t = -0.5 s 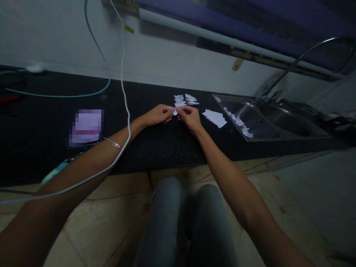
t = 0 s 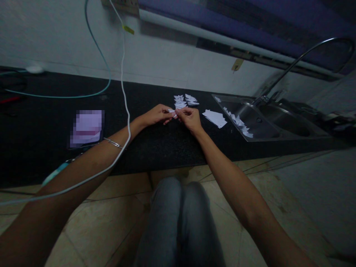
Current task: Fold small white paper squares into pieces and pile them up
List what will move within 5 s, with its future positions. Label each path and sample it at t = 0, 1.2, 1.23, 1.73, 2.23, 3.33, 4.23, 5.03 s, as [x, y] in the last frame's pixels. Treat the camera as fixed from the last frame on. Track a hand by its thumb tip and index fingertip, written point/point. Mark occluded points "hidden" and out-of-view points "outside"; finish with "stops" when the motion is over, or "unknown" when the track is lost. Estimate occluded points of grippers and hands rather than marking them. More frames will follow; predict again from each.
left hand: [179, 115]/[174, 121] [175, 99]/[169, 121] stops

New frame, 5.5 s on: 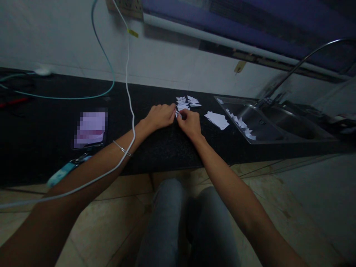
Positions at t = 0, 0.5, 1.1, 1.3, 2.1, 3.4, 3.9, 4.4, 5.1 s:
left hand: [175, 113]/[173, 111] [182, 111]/[179, 121] [178, 113]/[173, 113] [176, 114]/[170, 118] [176, 114]/[172, 117] [179, 105]/[181, 115] [178, 107]/[175, 120] [176, 108]/[172, 115] [176, 111]/[172, 117]
right hand: [178, 114]/[177, 116] [179, 111]/[178, 112] [178, 113]/[178, 110] [177, 114]/[176, 111] [178, 113]/[177, 119] [179, 106]/[174, 113] [176, 109]/[174, 112] stops

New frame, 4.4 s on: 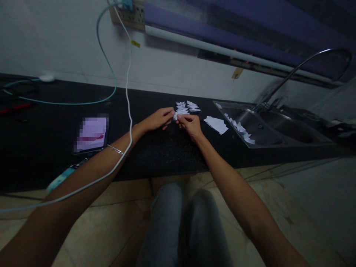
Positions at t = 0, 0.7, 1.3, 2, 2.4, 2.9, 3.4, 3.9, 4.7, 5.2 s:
left hand: [176, 113]/[172, 120] [177, 116]/[172, 122] [176, 117]/[176, 114] [176, 117]/[178, 115] [176, 116]/[177, 119] [180, 121]/[178, 127] [179, 118]/[174, 126] [177, 119]/[171, 125] [176, 116]/[175, 123] [177, 115]/[174, 122]
right hand: [177, 114]/[177, 122] [177, 115]/[176, 119] [179, 114]/[179, 117] [176, 117]/[175, 114] [179, 118]/[179, 113] [175, 120]/[177, 120] [176, 118]/[177, 117] [174, 118]/[174, 120] [176, 115]/[176, 118] [176, 116]/[177, 117]

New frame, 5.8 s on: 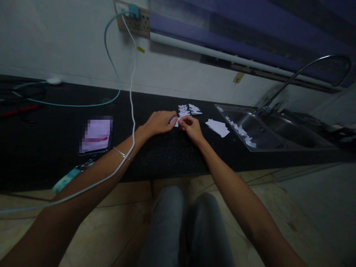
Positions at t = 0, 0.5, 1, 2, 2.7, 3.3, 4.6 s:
left hand: [176, 119]/[175, 120] [180, 121]/[178, 125] [179, 123]/[177, 126] [179, 121]/[175, 126] [179, 114]/[176, 124] [178, 115]/[177, 119] [180, 125]/[183, 128]

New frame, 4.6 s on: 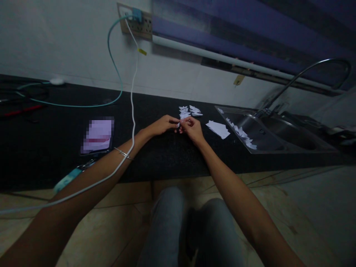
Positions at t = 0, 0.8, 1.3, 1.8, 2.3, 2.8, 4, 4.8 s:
left hand: [181, 127]/[184, 130] [179, 124]/[181, 125] [179, 123]/[181, 125] [179, 121]/[183, 123] [180, 122]/[181, 126] [177, 124]/[180, 121] [177, 123]/[181, 118] [177, 124]/[181, 117]

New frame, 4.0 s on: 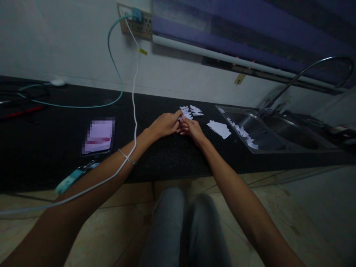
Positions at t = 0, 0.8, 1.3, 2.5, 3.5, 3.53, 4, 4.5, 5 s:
left hand: [178, 123]/[182, 118] [177, 124]/[181, 117] [182, 119]/[179, 126] [181, 124]/[177, 133] [176, 112]/[174, 122] [177, 112]/[175, 123] [178, 112]/[176, 123] [181, 119]/[178, 127] [180, 116]/[176, 125]
right hand: [180, 116]/[178, 123] [179, 125]/[178, 127] [184, 123]/[183, 128] [179, 122]/[180, 126] [181, 120]/[183, 124] [181, 119]/[183, 123] [179, 123]/[182, 125] stops

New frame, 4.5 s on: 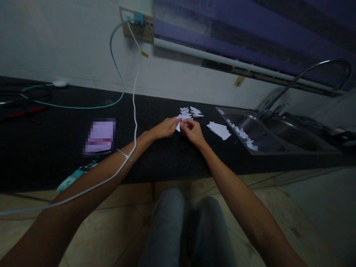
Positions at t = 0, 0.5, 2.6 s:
right hand: [178, 123]/[181, 125] [179, 124]/[181, 126] [213, 130]/[212, 125]

